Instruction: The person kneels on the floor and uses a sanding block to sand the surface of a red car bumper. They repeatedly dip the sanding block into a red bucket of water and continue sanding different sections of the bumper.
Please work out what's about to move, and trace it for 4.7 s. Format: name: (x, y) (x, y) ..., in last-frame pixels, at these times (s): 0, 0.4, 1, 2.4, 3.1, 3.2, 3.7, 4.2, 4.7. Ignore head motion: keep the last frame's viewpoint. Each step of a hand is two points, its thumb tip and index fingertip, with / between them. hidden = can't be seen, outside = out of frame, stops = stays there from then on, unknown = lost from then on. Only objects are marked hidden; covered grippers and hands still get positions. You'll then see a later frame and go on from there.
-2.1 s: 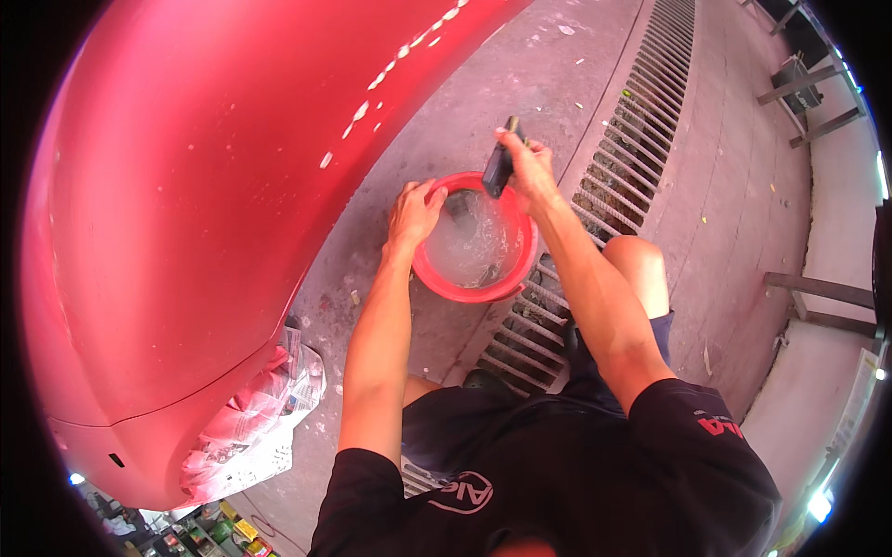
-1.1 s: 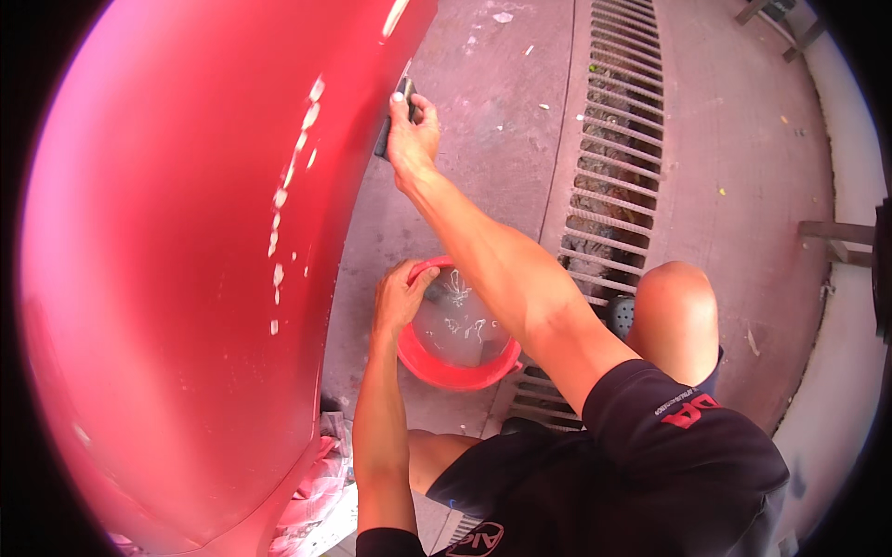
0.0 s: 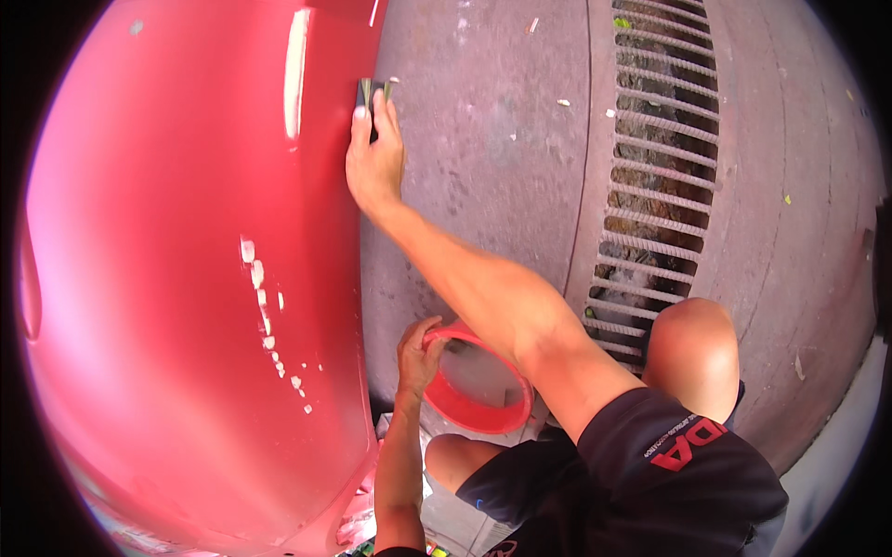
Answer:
black sanding block with sandpaper: (372, 109) (370, 126) (370, 104) (369, 126) (364, 185) (365, 152) (368, 159) (373, 118) (367, 201)
right hand: (358, 119)/(378, 98) (358, 133)/(377, 112) (360, 110)/(375, 96) (357, 143)/(375, 121) (349, 188)/(367, 161) (354, 158)/(372, 135) (355, 164)/(375, 140) (363, 118)/(375, 100) (353, 202)/(370, 176)

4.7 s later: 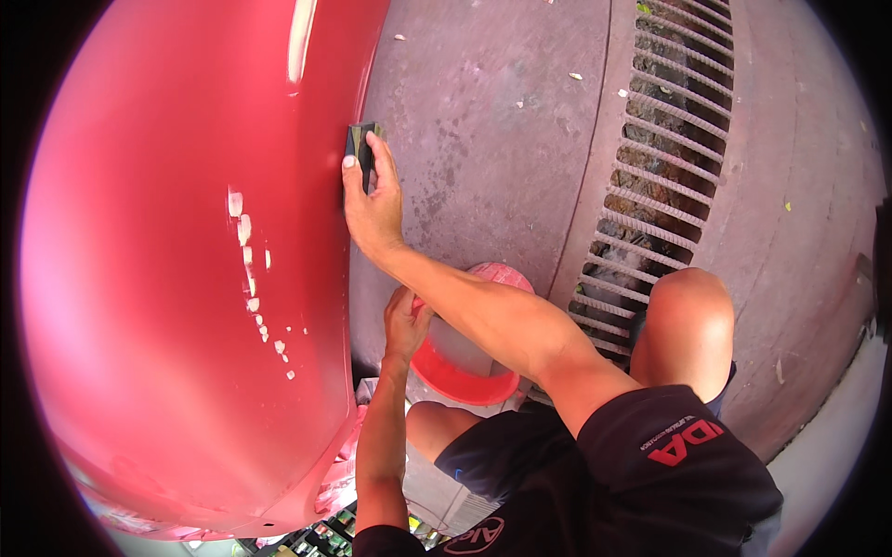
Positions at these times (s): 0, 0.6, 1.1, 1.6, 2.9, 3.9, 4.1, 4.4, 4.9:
black sanding block with sandpaper: (362, 156) (356, 122) (369, 69) (368, 118) (359, 149) (382, 201) (440, 333) (501, 305) (466, 297)
left hand: (438, 300)/(426, 276) (439, 301)/(424, 279) (440, 301)/(426, 276) (440, 301)/(426, 278) (441, 299)/(425, 275) (443, 293)/(429, 273) (443, 293)/(431, 288) (449, 283)/(434, 282) (445, 286)/(435, 273)
right hand: (348, 155)/(368, 130) (343, 129)/(366, 98) (358, 69)/(381, 49) (358, 119)/(377, 94) (350, 138)/(364, 117) (368, 209)/(384, 182) (435, 359)/(440, 329) (494, 333)/(496, 320) (450, 315)/(455, 277)

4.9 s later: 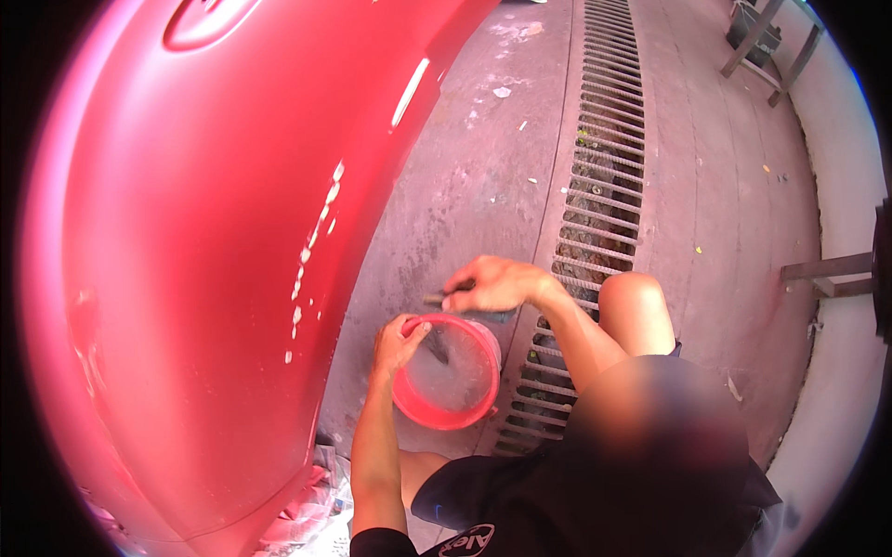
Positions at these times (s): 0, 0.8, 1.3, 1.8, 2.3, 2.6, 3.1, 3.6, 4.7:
black sanding block with sandpaper: (460, 299) (417, 100) (397, 137) (429, 77) (410, 101) (408, 104) (415, 95) (420, 77) (420, 86)
right hand: (450, 305)/(450, 291) (391, 109)/(415, 95) (379, 128)/(403, 108) (404, 85)/(430, 71) (394, 100)/(420, 81) (390, 100)/(419, 82) (402, 88)/(425, 72) stops

